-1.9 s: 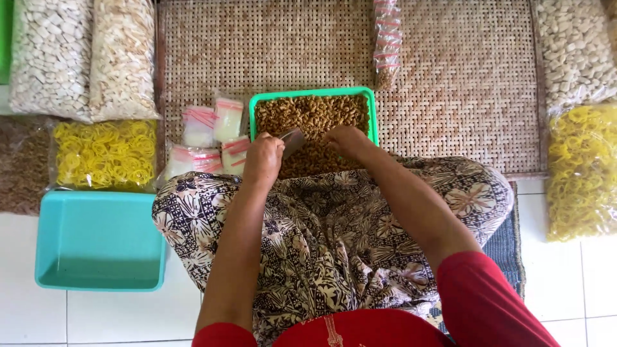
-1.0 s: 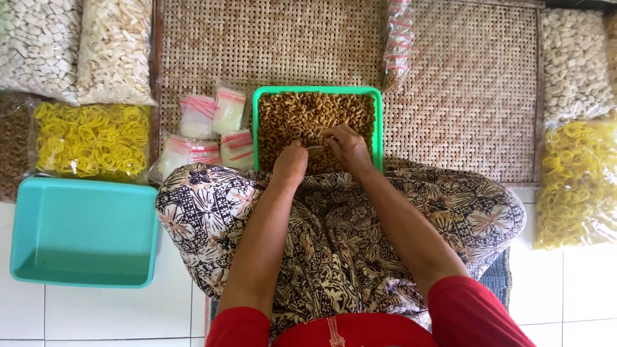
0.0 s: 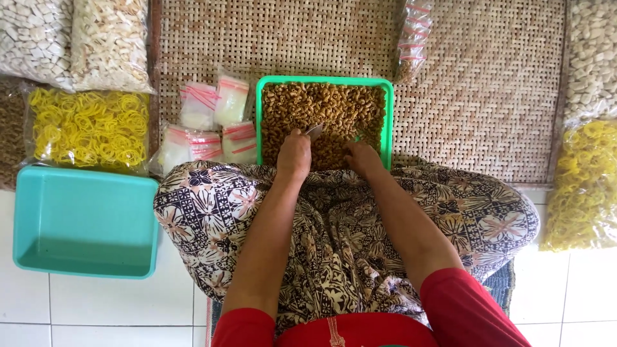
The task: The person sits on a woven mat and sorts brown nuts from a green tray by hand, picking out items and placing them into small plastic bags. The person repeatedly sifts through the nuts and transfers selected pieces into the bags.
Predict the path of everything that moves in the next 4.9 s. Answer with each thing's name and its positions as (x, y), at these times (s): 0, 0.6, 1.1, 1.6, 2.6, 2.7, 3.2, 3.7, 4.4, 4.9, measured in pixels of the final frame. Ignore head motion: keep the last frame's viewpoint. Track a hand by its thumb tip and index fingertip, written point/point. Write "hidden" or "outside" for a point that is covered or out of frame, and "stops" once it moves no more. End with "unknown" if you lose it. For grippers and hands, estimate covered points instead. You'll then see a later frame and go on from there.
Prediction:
small clear plastic bag: (313, 134) (317, 143) (318, 146) (314, 147) (307, 148) (308, 148) (310, 142) (311, 141) (311, 139) (310, 155)
left hand: (303, 144)/(303, 146) (310, 153)/(310, 154) (310, 157)/(312, 159) (313, 146)/(308, 162) (297, 142)/(305, 152) (299, 142)/(303, 151) (304, 146)/(308, 141) (304, 146)/(305, 139) (303, 142)/(305, 138) (301, 162)/(303, 157)
right hand: (347, 156)/(344, 148) (349, 157)/(351, 155) (321, 145)/(316, 135) (323, 146)/(319, 141) (320, 151)/(306, 144) (319, 152)/(303, 143) (355, 155)/(356, 142) (350, 153)/(348, 147) (343, 154)/(340, 149) (339, 156)/(338, 151)

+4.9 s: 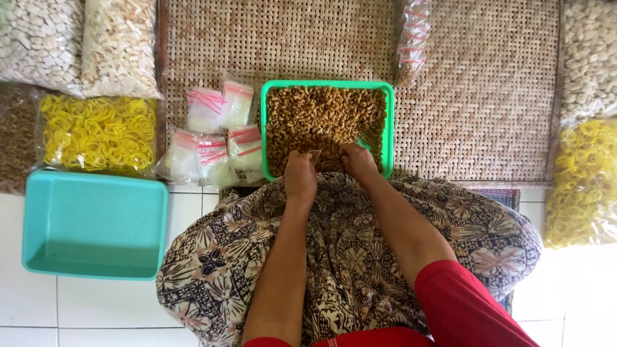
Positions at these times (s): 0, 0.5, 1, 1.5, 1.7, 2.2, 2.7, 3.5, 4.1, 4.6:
small clear plastic bag: (314, 157) (326, 158) (338, 161) (320, 164) (321, 160) (313, 150) stops
left hand: (305, 164)/(307, 159) (321, 165)/(322, 167) (338, 158)/(334, 158) (317, 172)/(312, 166) (316, 167)/(315, 159) (305, 151)/(301, 146) stops
right hand: (342, 159)/(341, 154) (325, 156)/(324, 149) (335, 161)/(335, 149) (366, 176)/(364, 172) (353, 161)/(352, 157) (342, 159)/(340, 152) (336, 142)/(336, 133) (325, 143)/(326, 135) (345, 163)/(347, 154) (334, 143)/(334, 138)

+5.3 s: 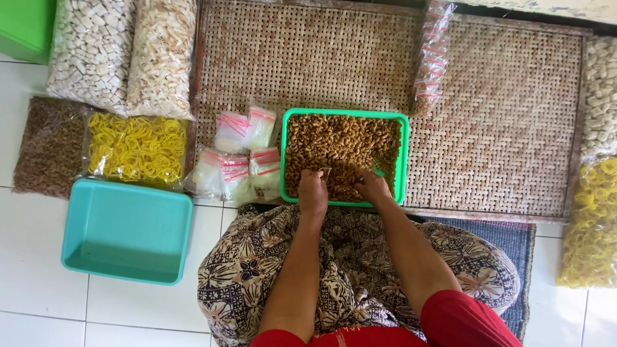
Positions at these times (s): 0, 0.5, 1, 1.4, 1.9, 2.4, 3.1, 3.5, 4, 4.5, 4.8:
right hand: (355, 186)/(357, 178) (356, 174)/(354, 169) (325, 172)/(321, 164) (366, 175)/(368, 166) (355, 177)/(348, 167) (355, 187)/(354, 177) (344, 176)/(341, 166) (372, 178)/(371, 167) (360, 182)/(356, 175) (335, 162)/(336, 154) (363, 179)/(365, 166)

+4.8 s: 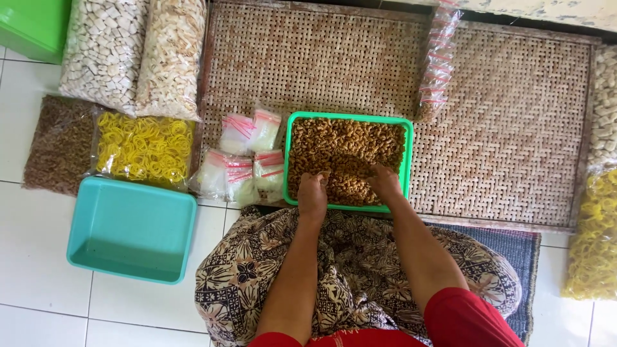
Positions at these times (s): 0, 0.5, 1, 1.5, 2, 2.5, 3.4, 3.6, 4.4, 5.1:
right hand: (366, 183)/(369, 170) (354, 172)/(353, 165) (369, 172)/(367, 166) (358, 181)/(355, 176) (353, 186)/(353, 180) (340, 171)/(338, 166) (351, 187)/(352, 178) (350, 187)/(350, 181) (365, 178)/(368, 171) (355, 178)/(354, 170)

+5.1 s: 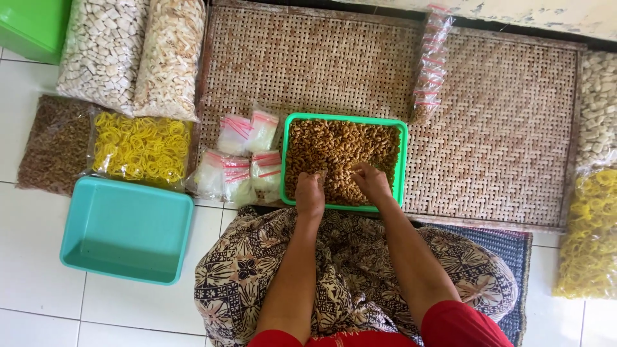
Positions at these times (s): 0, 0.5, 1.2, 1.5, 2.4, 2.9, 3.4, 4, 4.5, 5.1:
right hand: (352, 178)/(351, 170) (363, 173)/(368, 165) (344, 184)/(347, 176) (347, 178)/(348, 174) (365, 200)/(366, 193) (342, 180)/(343, 175) (351, 180)/(354, 173) (333, 173)/(333, 167) (346, 168)/(344, 160) (341, 178)/(340, 174)

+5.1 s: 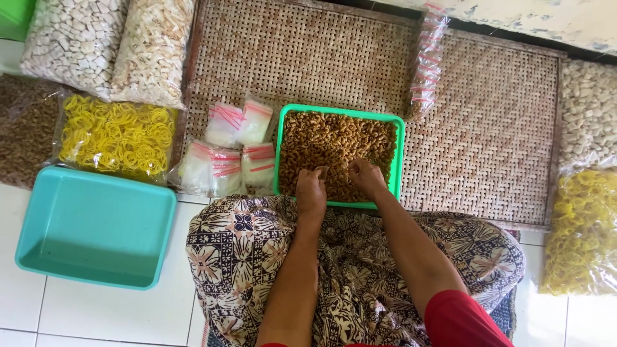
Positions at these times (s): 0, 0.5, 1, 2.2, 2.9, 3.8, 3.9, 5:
right hand: (351, 174)/(349, 170) (351, 168)/(353, 160) (352, 180)/(349, 176) (350, 169)/(349, 163) (350, 162)/(350, 155) (336, 166)/(334, 160) (327, 168)/(323, 160) (353, 187)/(354, 182)

